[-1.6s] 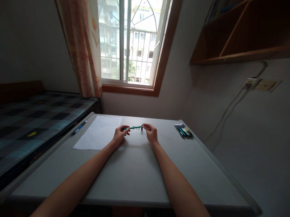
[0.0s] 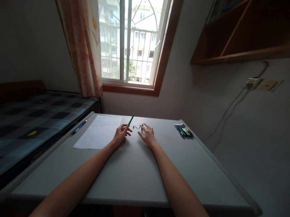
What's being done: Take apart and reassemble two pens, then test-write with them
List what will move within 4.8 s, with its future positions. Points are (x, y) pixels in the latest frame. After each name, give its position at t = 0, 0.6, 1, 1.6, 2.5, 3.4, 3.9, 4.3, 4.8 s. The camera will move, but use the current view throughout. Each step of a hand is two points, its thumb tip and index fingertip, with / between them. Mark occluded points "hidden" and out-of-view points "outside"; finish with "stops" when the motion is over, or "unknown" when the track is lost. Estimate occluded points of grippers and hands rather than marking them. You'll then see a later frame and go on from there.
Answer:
green pen barrel: (129, 124) (132, 127) (133, 128) stops
left hand: (129, 126)/(129, 127) (132, 129)/(131, 129) stops
right hand: (139, 132)/(140, 125) (143, 129)/(142, 126) (143, 128)/(143, 124) (148, 126)/(144, 124) (146, 124)/(144, 128) (145, 125)/(144, 128) (140, 133)/(139, 127) (135, 136)/(136, 129) (141, 134)/(136, 131)

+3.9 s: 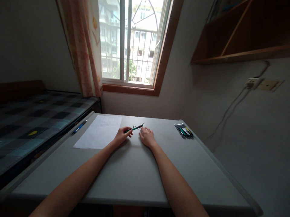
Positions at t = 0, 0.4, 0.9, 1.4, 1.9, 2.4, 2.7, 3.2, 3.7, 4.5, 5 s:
thin ink refill: (141, 126) (141, 126) (145, 125) (148, 124) (151, 123) (152, 124) (150, 125) (145, 126) (145, 126) hidden hidden
right hand: (140, 133)/(140, 127) (135, 136)/(136, 129) (141, 134)/(136, 131) (144, 133)/(144, 134) (151, 123)/(150, 123) (157, 122)/(158, 123) (155, 122)/(156, 123) (148, 124)/(148, 124) (146, 125)/(146, 126) (145, 126)/(145, 124) (146, 124)/(146, 122)

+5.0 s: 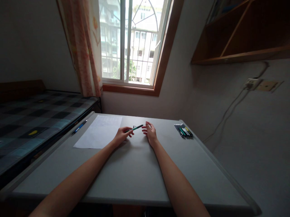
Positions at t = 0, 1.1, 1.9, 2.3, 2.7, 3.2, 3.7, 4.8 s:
small pen spring: (137, 127) (137, 127) (137, 127) (137, 127) (140, 126) (143, 125) (144, 125) hidden
right hand: (146, 124)/(146, 122) (136, 136)/(137, 129) (136, 137)/(137, 129) (135, 133)/(135, 128) (138, 132)/(136, 132) (143, 127)/(143, 125) (146, 126)/(146, 124) (145, 125)/(144, 121)

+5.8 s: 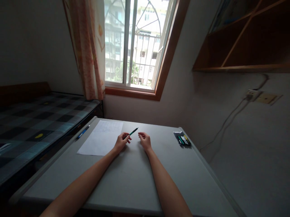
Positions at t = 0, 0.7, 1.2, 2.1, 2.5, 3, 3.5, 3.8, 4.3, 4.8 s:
black pen grip sleeve: (135, 130) (138, 134) stops
right hand: (139, 134)/(138, 134) (144, 133)/(144, 132) (143, 133)/(143, 132) (143, 133)/(143, 132) (143, 133)/(143, 132) (143, 134)/(142, 135) (146, 132)/(143, 133) (143, 134)/(143, 138) (143, 135)/(142, 136) (143, 134)/(142, 135)

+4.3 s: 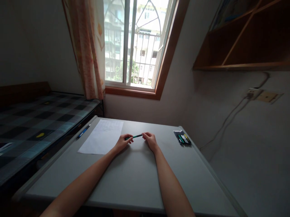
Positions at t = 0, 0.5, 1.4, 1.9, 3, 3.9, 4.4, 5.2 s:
green pen barrel: (134, 137) (134, 136) (138, 134) (137, 133) (154, 136) stops
black pen grip sleeve: (140, 135) (140, 135) (144, 133) (142, 131) (148, 137) stops
right hand: (143, 134)/(142, 135) (144, 133)/(142, 134) (147, 131)/(146, 132) (146, 131)/(148, 129) (165, 131)/(159, 136) (164, 134)/(159, 138) stops

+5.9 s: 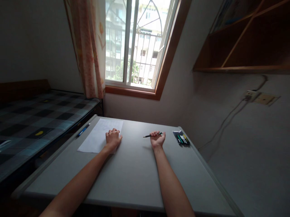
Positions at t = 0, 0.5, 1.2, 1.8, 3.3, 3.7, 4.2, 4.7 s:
white sheet of paper: (102, 134) (124, 140) (136, 142) (140, 145) stops
left hand: (121, 135)/(120, 133) (133, 140)/(134, 137) (132, 142)/(132, 137) stops
right hand: (164, 132)/(159, 134) (162, 132)/(159, 135) (164, 132)/(159, 135) (156, 131)/(155, 131) (145, 135)/(146, 137) stops

